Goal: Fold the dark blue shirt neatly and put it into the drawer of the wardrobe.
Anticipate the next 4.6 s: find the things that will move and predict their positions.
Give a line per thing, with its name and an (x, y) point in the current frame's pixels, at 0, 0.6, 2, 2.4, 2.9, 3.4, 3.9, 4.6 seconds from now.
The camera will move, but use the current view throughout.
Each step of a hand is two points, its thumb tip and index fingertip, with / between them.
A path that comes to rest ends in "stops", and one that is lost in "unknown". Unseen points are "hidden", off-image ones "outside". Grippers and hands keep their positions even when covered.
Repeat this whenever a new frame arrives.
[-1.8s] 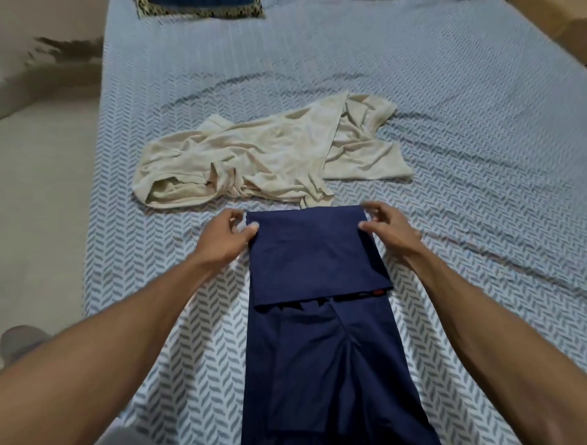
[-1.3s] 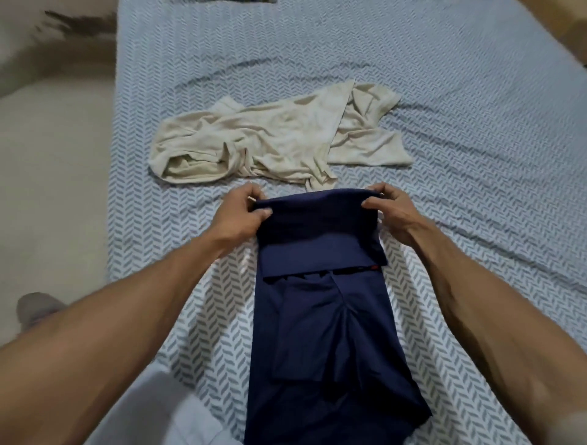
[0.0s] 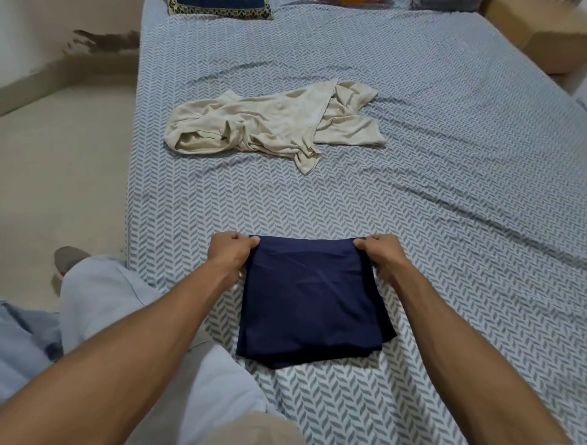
dark blue shirt: (312, 300) (308, 295) (252, 274) (256, 274) (253, 274) (213, 228) outside outside
left hand: (257, 240)/(248, 246) (271, 271)/(272, 261) (197, 293)/(196, 279) (219, 251)/(200, 254) (216, 260)/(217, 242) (146, 229)/(154, 190) outside outside
right hand: (353, 244)/(368, 250) (339, 282)/(342, 266) (312, 276)/(309, 257) (288, 253)/(299, 254) (283, 252)/(283, 248) (263, 202)/(256, 194) outside outside

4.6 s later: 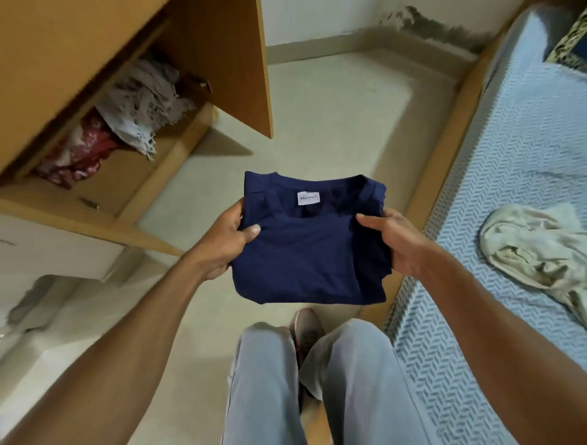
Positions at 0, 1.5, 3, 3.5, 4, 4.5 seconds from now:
dark blue shirt: (310, 240) outside outside outside hidden hidden
left hand: (257, 227)/(268, 200) outside outside outside (523, 175)/(538, 175) (424, 331)/(441, 309)
right hand: (354, 218)/(351, 214) outside outside outside outside (460, 365)/(497, 342)

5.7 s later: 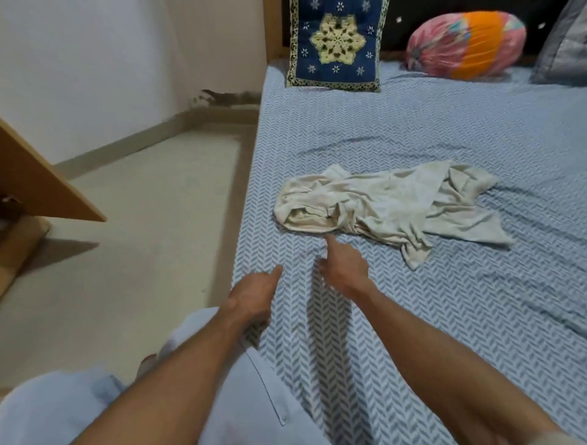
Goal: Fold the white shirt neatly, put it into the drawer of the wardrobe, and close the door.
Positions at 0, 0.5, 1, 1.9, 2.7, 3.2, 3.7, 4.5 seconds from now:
off-white shirt: (393, 206) (392, 205) (402, 213) (411, 168) (409, 161) (392, 213) (375, 248) (425, 109)
left hand: (266, 315)/(277, 263) (281, 277)/(276, 243) (349, 158)/(372, 113) outside (239, 29)/(256, 1) (237, 162)/(244, 168) (296, 182)/(313, 174) (301, 71)/(329, 53)
right hand: (323, 260)/(326, 238) (331, 225)/(329, 221) (404, 139)/(410, 132) outside/(563, 40) outside outside (541, 230)/(545, 227) outside

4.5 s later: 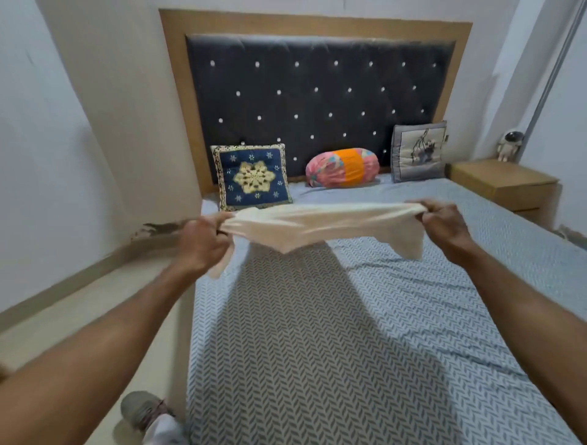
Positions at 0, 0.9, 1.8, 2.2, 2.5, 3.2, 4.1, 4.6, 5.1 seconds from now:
off-white shirt: (316, 226) (312, 350) (310, 363) (308, 353) (309, 350) (313, 352) (326, 360) (314, 357) (301, 361)
left hand: (220, 231)/(237, 217) outside outside outside/(401, 444) outside/(410, 437) outside/(420, 442) (247, 404)/(252, 394) (202, 401)/(197, 392) (177, 423)/(178, 417)
right hand: (418, 214)/(403, 202) outside/(378, 442) (433, 415)/(433, 406) (435, 399)/(438, 404) (427, 367)/(431, 372) (473, 360)/(472, 364) (323, 396)/(322, 376) (213, 431)/(221, 423) (201, 442)/(207, 440)

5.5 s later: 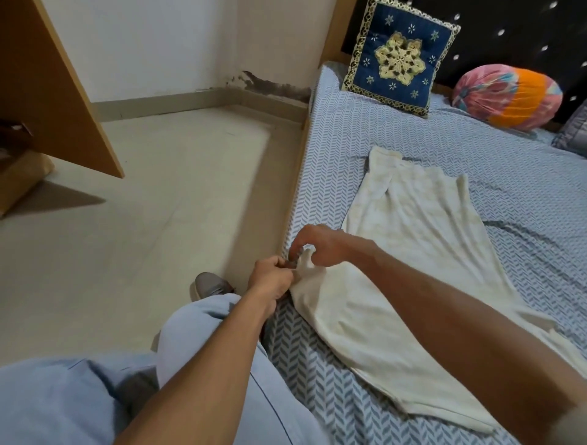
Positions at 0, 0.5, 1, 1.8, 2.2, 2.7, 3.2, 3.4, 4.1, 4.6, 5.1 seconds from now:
off-white shirt: (417, 280) (416, 293) (417, 298) (410, 279) (414, 252) (442, 262) (412, 212) (402, 212) (396, 202) (406, 197) (424, 213)
left hand: (302, 276)/(296, 273) (291, 275)/(295, 275) (291, 261)/(282, 281) (338, 255)/(338, 246) (343, 249)/(342, 244) (352, 234)/(351, 231) (368, 193)/(357, 190) (364, 187)/(354, 184) (345, 185)/(338, 183) (349, 188)/(350, 177) (377, 206)/(377, 192)
right hand: (322, 256)/(291, 262) (315, 255)/(303, 258) (325, 256)/(328, 258) (376, 245)/(382, 238) (377, 245)/(389, 241) (381, 233)/(387, 237) (379, 156)/(378, 154) (372, 146)/(379, 151) (362, 130)/(365, 131) (379, 143)/(384, 136) (468, 189)/(467, 189)

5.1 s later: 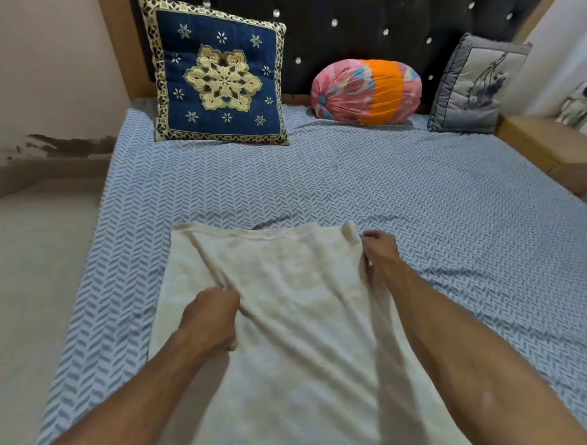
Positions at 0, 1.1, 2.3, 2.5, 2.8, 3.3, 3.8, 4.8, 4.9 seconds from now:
off-white shirt: (293, 353) (325, 346) outside outside outside outside outside outside outside
left hand: (230, 341)/(227, 310) (223, 321)/(232, 314) outside outside outside outside outside outside outside
right hand: (359, 240)/(358, 235) (387, 261)/(397, 273) outside/(350, 428) outside outside outside outside outside outside

